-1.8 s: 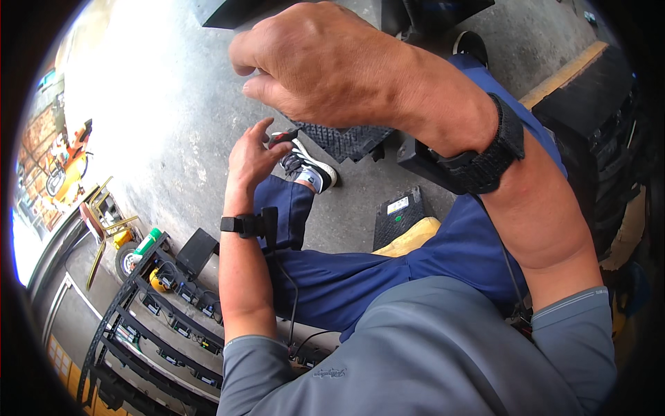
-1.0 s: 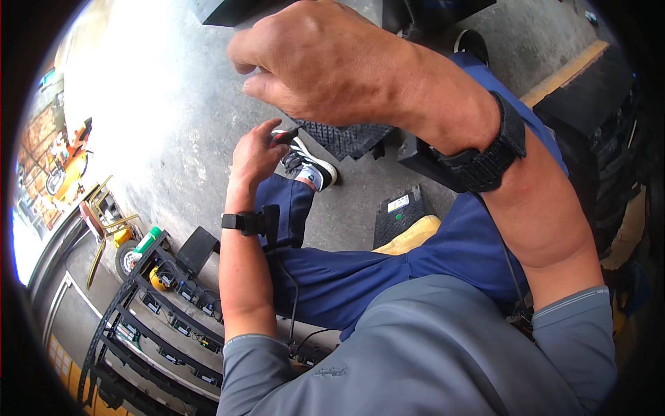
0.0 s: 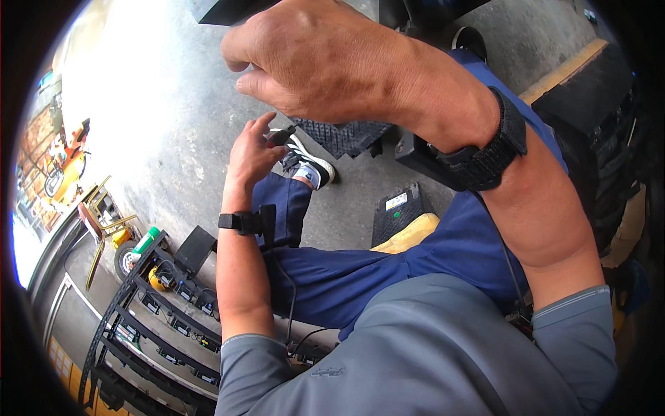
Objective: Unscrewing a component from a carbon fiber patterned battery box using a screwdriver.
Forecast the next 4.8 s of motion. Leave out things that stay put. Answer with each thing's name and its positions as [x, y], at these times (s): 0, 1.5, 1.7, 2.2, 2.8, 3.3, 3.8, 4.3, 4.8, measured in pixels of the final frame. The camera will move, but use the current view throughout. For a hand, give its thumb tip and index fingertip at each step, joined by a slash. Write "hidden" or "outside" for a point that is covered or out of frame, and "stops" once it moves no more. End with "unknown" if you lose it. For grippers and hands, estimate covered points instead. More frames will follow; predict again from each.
black and red screwdriver: [283, 135] [285, 134] [283, 135] [282, 134] [295, 165] [297, 165] [297, 163] [312, 157] [314, 154]
left hand: [282, 136]/[273, 117] [280, 142]/[270, 124] [286, 139]/[276, 118] [276, 143]/[273, 130] [286, 178]/[282, 165] [290, 176]/[285, 163] [290, 176]/[287, 162] [305, 177]/[312, 154] [316, 167]/[309, 156]
right hand: [252, 70]/[247, 61] [250, 68]/[247, 59] [252, 71]/[248, 62] [255, 61]/[253, 50] [255, 51]/[271, 38] [252, 53]/[269, 42] [251, 55]/[271, 46] [253, 57]/[269, 45] [254, 62]/[270, 50]

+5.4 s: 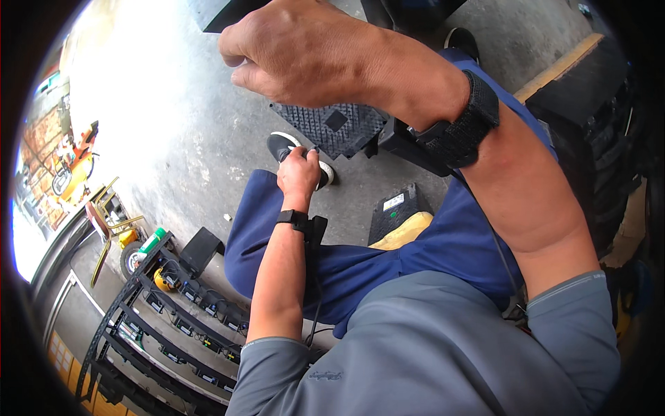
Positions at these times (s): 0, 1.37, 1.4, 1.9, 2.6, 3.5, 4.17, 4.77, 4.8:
right hand: [240, 70]/[241, 57] [240, 65]/[241, 58] [242, 65]/[242, 59] [236, 59]/[231, 58] [241, 61]/[239, 61] [241, 54]/[239, 53] [239, 62]/[236, 56] [251, 62]/[250, 58] [253, 62]/[251, 59]

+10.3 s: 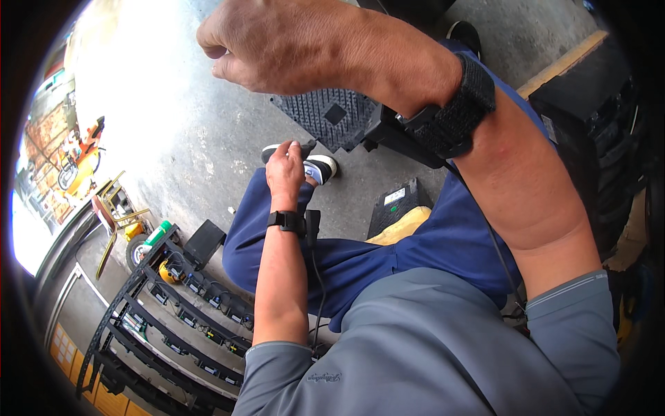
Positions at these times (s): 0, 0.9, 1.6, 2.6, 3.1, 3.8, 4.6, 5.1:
right hand: [243, 52]/[262, 44] [232, 62]/[246, 57] [232, 64]/[245, 56] [232, 61]/[241, 59] [233, 63]/[243, 59] [234, 63]/[242, 59] [223, 66]/[233, 59] [224, 64]/[237, 55]

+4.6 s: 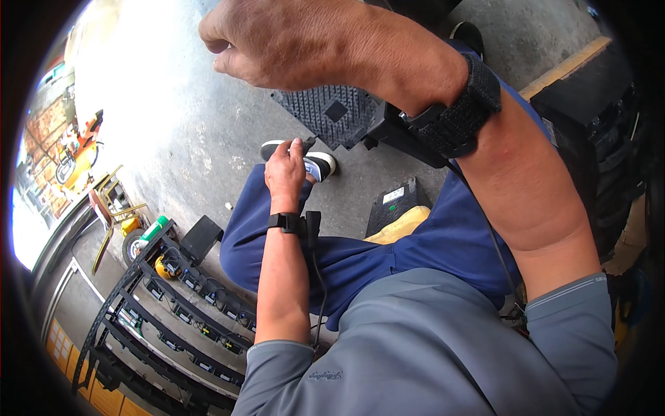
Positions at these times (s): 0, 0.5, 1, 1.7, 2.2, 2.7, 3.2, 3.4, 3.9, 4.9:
black and red screwdriver: [308, 145] [305, 147] [310, 143] [300, 151] [288, 158] [237, 131] [215, 120] [213, 120] [264, 102] [246, 118]
small metal screw: hidden hidden hidden hidden hidden [301, 74] [265, 50] [257, 50] hidden hidden
left hand: [301, 147]/[287, 143] [301, 141]/[295, 140] [306, 145]/[292, 140] [299, 154]/[290, 149] [277, 163]/[269, 157] [201, 153]/[208, 140] [178, 155]/[192, 135] [178, 151]/[191, 132] [270, 124]/[278, 111] [224, 89]/[247, 71]
right hand: [231, 55]/[240, 49] [232, 53]/[245, 45] [233, 51]/[243, 45] [232, 56]/[244, 48] [230, 55]/[241, 47] [277, 36]/[266, 35] [271, 49]/[253, 47] [263, 50]/[252, 52] [244, 56]/[240, 55] [239, 85]/[229, 87]

